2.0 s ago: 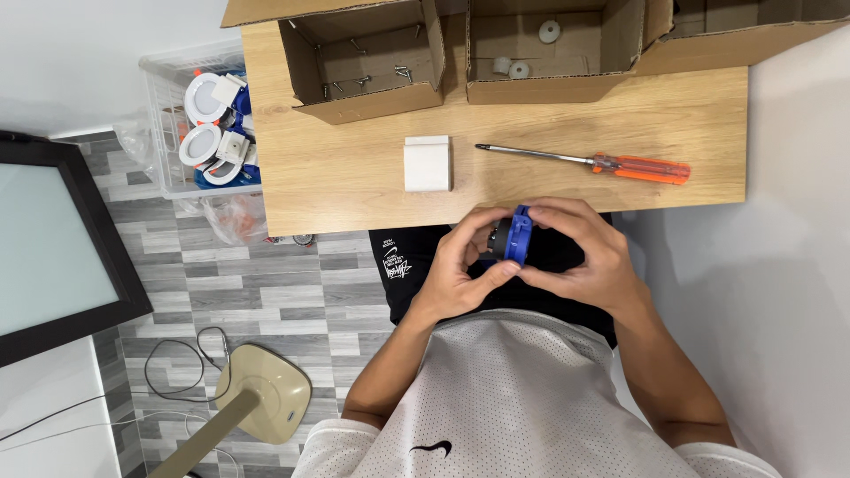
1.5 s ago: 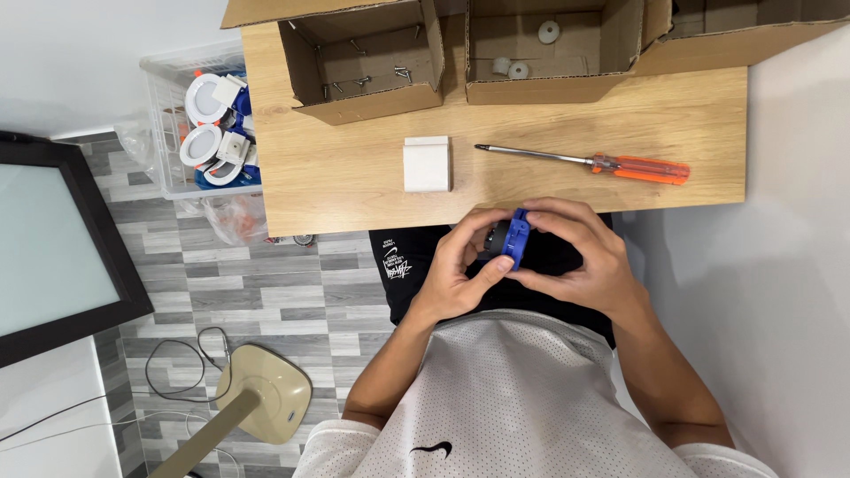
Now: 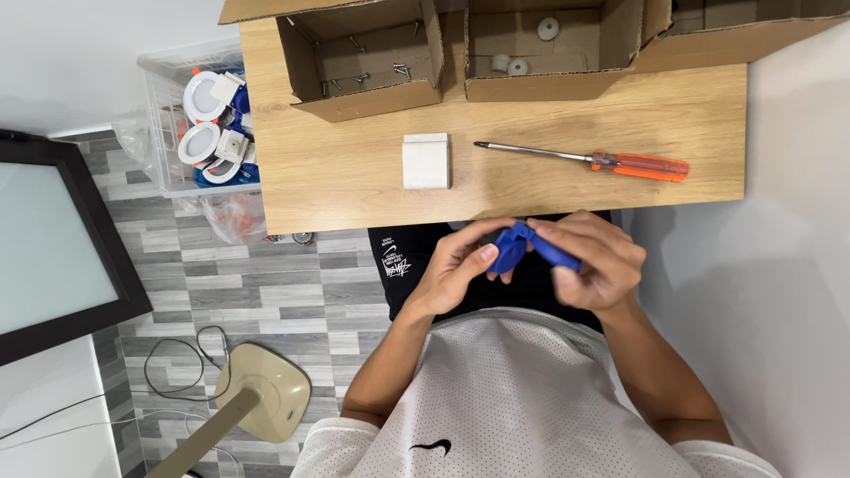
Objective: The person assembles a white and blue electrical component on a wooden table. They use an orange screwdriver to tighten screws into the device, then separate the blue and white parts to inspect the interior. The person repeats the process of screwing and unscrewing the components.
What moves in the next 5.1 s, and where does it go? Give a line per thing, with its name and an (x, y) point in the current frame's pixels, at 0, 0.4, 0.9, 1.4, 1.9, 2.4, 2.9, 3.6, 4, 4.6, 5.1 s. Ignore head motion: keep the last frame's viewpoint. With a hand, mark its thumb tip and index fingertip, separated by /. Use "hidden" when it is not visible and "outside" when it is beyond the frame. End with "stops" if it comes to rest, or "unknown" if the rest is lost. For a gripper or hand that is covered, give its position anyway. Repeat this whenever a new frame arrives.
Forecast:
blue and black socket insert with lid: (515, 247) (508, 238) (505, 239) (509, 234) (501, 236) (477, 236) outside outside outside outside hidden
empty white socket housing: (426, 161) (426, 161) (426, 161) (426, 161) (426, 161) (426, 161) (426, 161) (420, 161) (461, 161) (493, 157) (495, 160)
left hand: (494, 249)/(518, 223) (506, 258)/(506, 202) (516, 249)/(507, 205) (508, 264)/(496, 205) (488, 256)/(489, 201) (507, 276)/(454, 228) outside (450, 206)/(408, 137) (482, 203)/(450, 144) (485, 192)/(462, 112) (488, 198)/(473, 130)
right hand: (550, 265)/(537, 231) (503, 259)/(528, 228) (531, 229)/(530, 210) (534, 260)/(533, 203) (521, 252)/(528, 230) (535, 263)/(541, 239) (537, 276)/(534, 265) (509, 227)/(504, 219) (482, 182)/(491, 119) (496, 187)/(502, 113) (517, 174)/(505, 121)

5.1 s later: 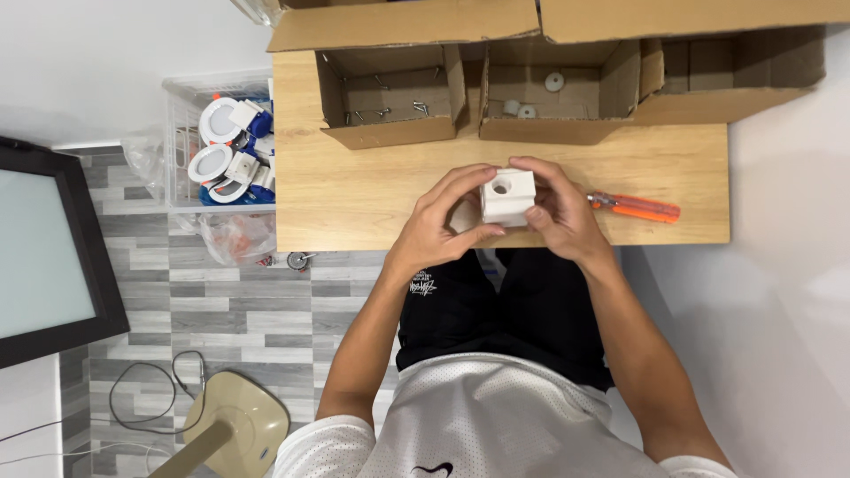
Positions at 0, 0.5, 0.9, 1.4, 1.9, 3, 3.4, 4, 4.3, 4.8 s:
left hand: (503, 229)/(494, 167) (497, 228)/(485, 155) (487, 207)/(490, 164) (490, 217)/(489, 167) (493, 229)/(488, 166) (493, 220)/(484, 159) (496, 222)/(491, 163) (499, 223)/(490, 163) (480, 208)/(481, 156) (499, 225)/(490, 172)
right hand: (529, 209)/(518, 162) (517, 209)/(514, 165) (510, 217)/(508, 169) (506, 220)/(504, 170) (513, 213)/(511, 162) (511, 227)/(518, 153) (508, 212)/(512, 159) stops

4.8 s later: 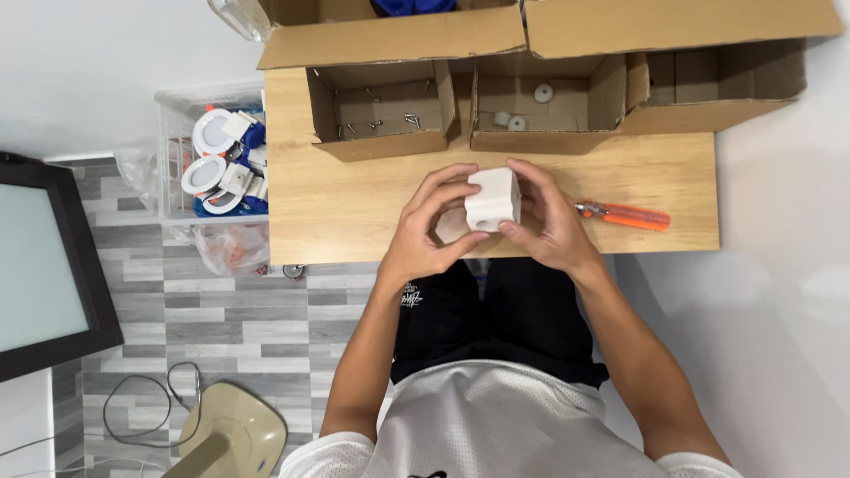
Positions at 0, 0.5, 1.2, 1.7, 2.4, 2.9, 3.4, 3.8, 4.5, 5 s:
empty white socket housing: (493, 199) (490, 214) (488, 188) (474, 192) (483, 200) (472, 207) outside outside hidden hidden
left hand: (490, 236)/(480, 184) (491, 232)/(480, 171) (502, 254)/(478, 171) (488, 232)/(477, 174) (477, 226)/(472, 171) (480, 234)/(464, 232) (479, 233)/(468, 227) (478, 228)/(469, 224) (467, 267)/(466, 259) (194, 157)/(189, 157)
right hand: (501, 225)/(512, 161) (481, 242)/(503, 181) (496, 226)/(519, 160) (484, 252)/(504, 182) (483, 249)/(503, 169) (475, 250)/(480, 186) (632, 11)/outside outside outside outside

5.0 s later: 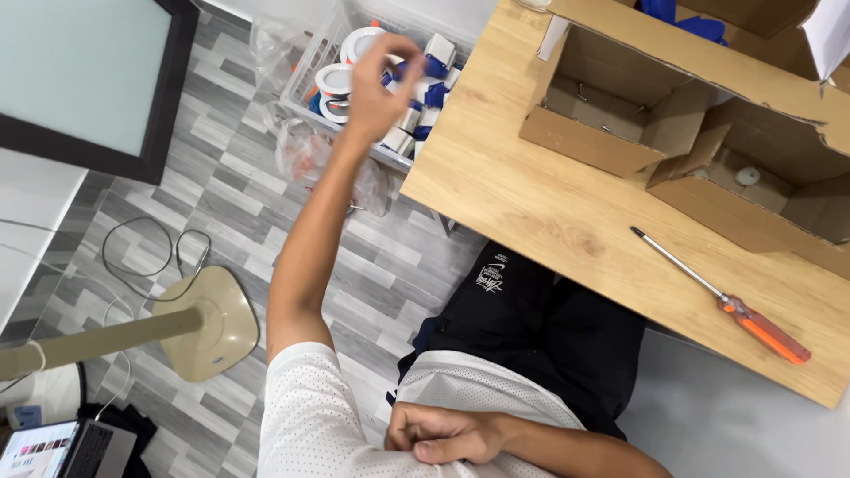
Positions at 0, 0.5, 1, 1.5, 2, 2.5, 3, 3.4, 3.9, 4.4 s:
assembled white and blue socket: (373, 96) (372, 92) (381, 92) (517, 162) (689, 288) stops
left hand: (421, 59)/(419, 55) (384, 95)/(371, 69) (386, 103)/(378, 73) (508, 190)/(509, 137) (670, 308)/(708, 271) (684, 292)/(695, 271) (679, 293)/(695, 266) (686, 296)/(703, 265) (680, 291)/(680, 264) (685, 294)/(683, 274)
right hand: (418, 451)/(408, 451) (502, 383)/(492, 379) (535, 362)/(532, 355) (609, 321)/(614, 313) (658, 300)/(709, 266) stops

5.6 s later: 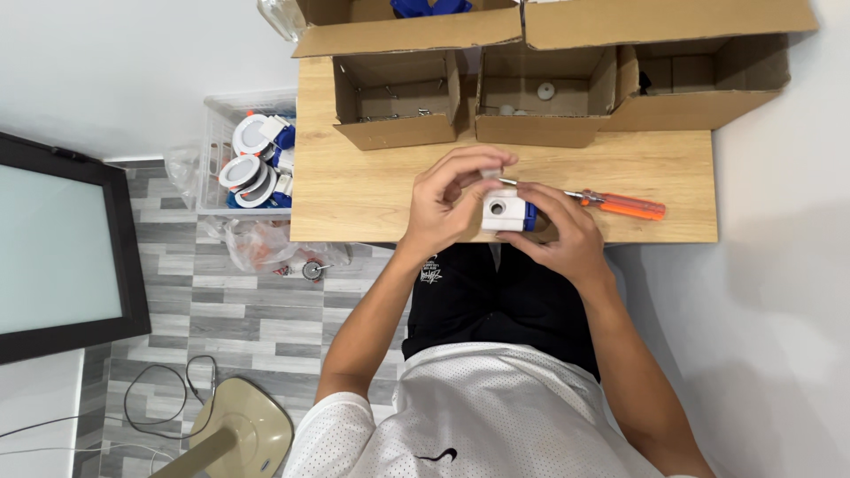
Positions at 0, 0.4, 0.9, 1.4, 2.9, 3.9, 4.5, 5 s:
assembled white and blue socket: (507, 211) (508, 211) (507, 212) (508, 212) (492, 201) stops
small round white cap: (490, 170) (481, 160) (485, 127) (498, 89) hidden hidden hidden hidden
orange-handled screwdriver: (579, 195) (579, 195) (579, 195) (579, 195) (632, 236) (621, 239) stops
left hand: (506, 181)/(504, 160) (496, 176)/(484, 148) (510, 139)/(496, 116) (507, 100)/(510, 101) (513, 222)/(515, 187) stops
right hand: (501, 230)/(520, 193) (501, 231)/(520, 192) (500, 231)/(518, 194) (501, 231)/(518, 194) (694, 245)/(700, 242) (682, 238)/(690, 244) stops

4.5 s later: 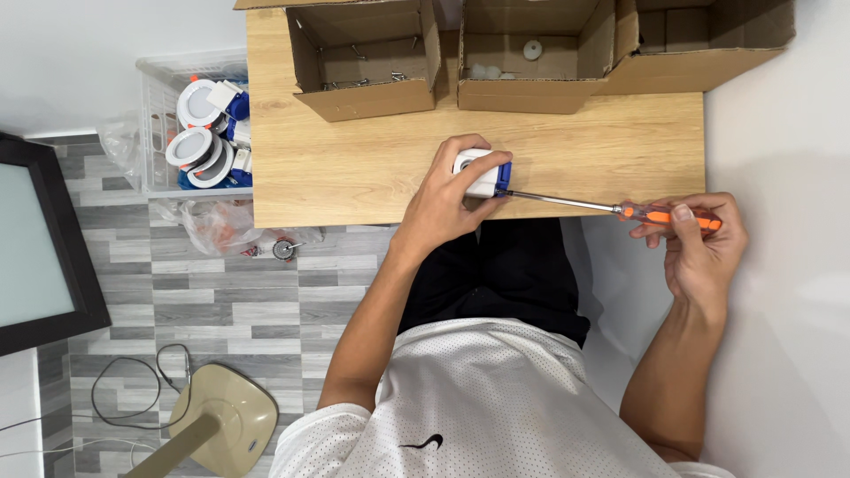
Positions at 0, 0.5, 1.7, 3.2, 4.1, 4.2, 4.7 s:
right hand: (678, 205)/(683, 213) (680, 203)/(684, 212) (675, 214)/(671, 190) (662, 204)/(651, 209) (659, 216)/(667, 210) (656, 226)/(676, 211) (665, 211)/(664, 215)

